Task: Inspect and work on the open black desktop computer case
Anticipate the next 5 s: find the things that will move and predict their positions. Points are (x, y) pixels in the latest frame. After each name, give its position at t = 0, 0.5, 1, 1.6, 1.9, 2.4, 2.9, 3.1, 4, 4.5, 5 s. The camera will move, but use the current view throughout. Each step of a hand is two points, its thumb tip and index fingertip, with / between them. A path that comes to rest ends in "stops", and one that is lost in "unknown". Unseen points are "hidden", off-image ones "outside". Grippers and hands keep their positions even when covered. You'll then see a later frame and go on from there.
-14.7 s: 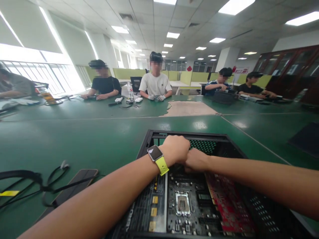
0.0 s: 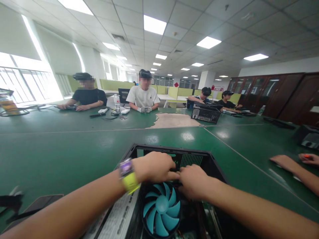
black computer case with teal CPU fan: (167, 196) (156, 129) (141, 110) stops
left hand: (171, 187)/(168, 181) (150, 146)/(144, 132) (147, 186)/(140, 195) (148, 187)/(141, 195) (148, 188)/(141, 196) (147, 188)/(141, 196) (147, 189)/(141, 197) (147, 189)/(141, 196) (142, 189)/(137, 196) stops
right hand: (185, 195)/(180, 183) (173, 143)/(174, 134) (168, 202)/(174, 210) (167, 205)/(173, 212) (167, 206)/(172, 212) stops

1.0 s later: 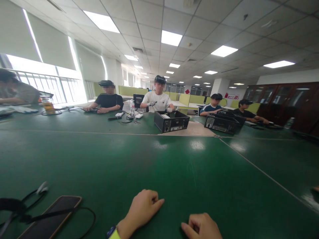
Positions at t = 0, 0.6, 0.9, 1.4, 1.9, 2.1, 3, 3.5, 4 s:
left hand: (162, 200)/(154, 210) (163, 202)/(155, 211) (162, 203)/(155, 211) (162, 204)/(155, 212) (162, 204)/(154, 212) (161, 204)/(155, 212) (156, 203)/(151, 211) stops
right hand: (184, 225)/(191, 237) (184, 229)/outside (184, 230)/outside stops

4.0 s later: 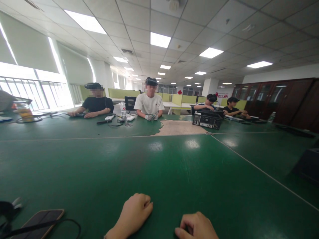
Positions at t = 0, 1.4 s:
left hand: (150, 203)/(142, 212) (154, 196)/(143, 207)
right hand: (178, 231)/(181, 236) (253, 192)/(254, 176)

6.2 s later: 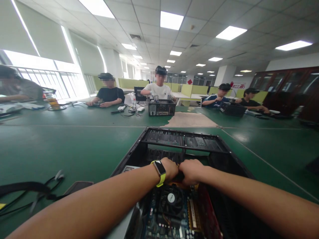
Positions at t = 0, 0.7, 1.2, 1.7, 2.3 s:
black computer case with black CPU fan: (184, 189) (182, 145) (181, 122) (176, 118) (176, 118)

